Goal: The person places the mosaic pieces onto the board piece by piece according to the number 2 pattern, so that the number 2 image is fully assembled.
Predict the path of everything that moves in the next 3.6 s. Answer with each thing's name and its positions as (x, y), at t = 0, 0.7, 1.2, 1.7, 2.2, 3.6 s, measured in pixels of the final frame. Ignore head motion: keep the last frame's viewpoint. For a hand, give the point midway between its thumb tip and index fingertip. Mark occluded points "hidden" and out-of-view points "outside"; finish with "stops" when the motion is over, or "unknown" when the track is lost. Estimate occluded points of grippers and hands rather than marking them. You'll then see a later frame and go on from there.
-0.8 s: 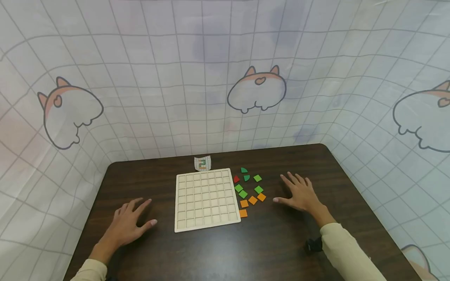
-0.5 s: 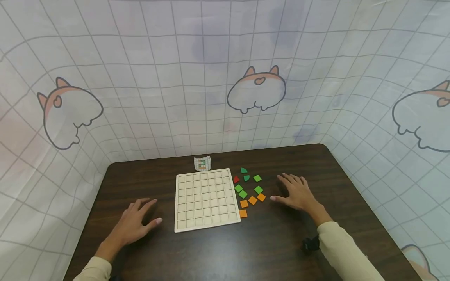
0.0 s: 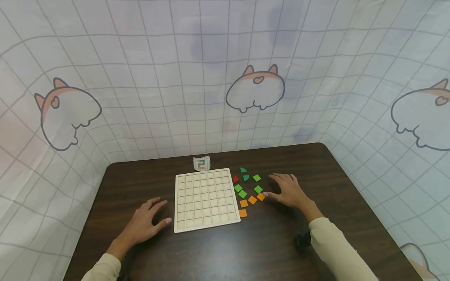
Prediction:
left hand: (171, 207) (181, 208) stops
right hand: (265, 183) (252, 178) (246, 172) (242, 171) stops

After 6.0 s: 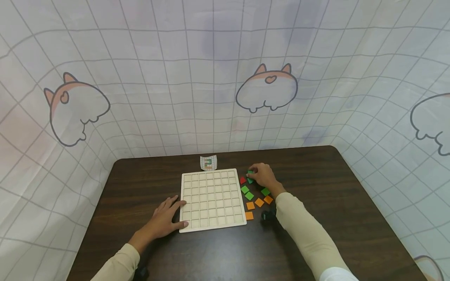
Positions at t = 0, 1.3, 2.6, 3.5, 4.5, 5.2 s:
dark green quarter-circle tile: (250, 173) (232, 177) (220, 180) (218, 180) stops
right hand: (246, 171) (229, 176) (218, 179) stops

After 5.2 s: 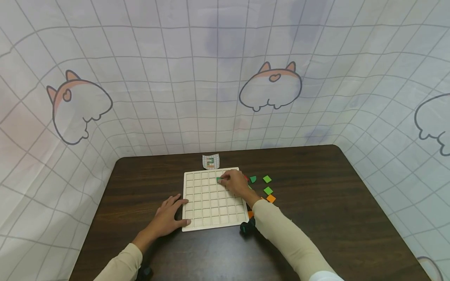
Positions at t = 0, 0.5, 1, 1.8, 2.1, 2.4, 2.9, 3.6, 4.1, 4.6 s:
right hand: (219, 178) (219, 179) (221, 177) (247, 175) (256, 174) (264, 175) stops

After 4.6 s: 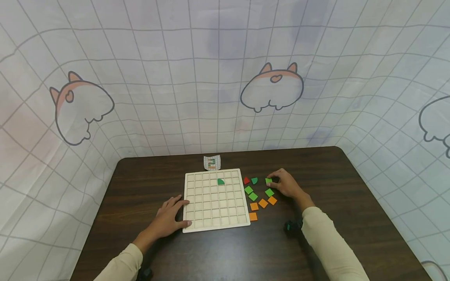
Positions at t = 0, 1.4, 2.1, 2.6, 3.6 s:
light green square tile: (269, 181) (263, 177) (250, 178) (241, 177) (224, 178)
right hand: (265, 180) (260, 176) (248, 177) (239, 177) (223, 178)

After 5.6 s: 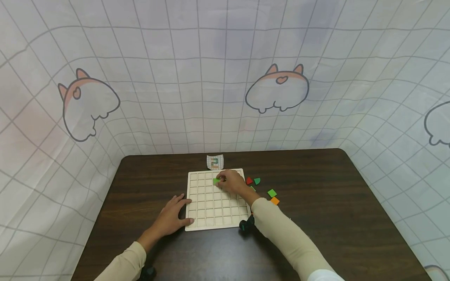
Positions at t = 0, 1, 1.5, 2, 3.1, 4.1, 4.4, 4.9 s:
right hand: (216, 180) (221, 178) (237, 179) (249, 188) (270, 200) stops

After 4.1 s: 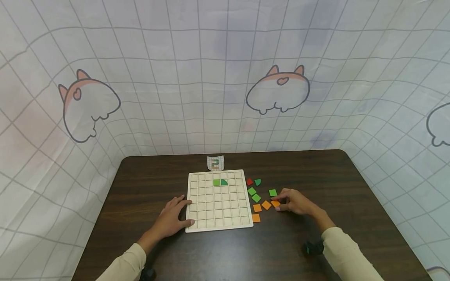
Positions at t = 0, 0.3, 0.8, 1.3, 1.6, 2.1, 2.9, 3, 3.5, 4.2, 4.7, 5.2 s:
orange square tile: (276, 204) (276, 203) (275, 203) (275, 201) (275, 199) (274, 197) (259, 195) (257, 194) (246, 193) (230, 184) (221, 181) (214, 181)
right hand: (271, 201) (270, 202) (270, 202) (271, 199) (270, 198) (268, 196) (255, 194) (253, 194) (242, 193) (227, 183) (219, 180) (213, 181)

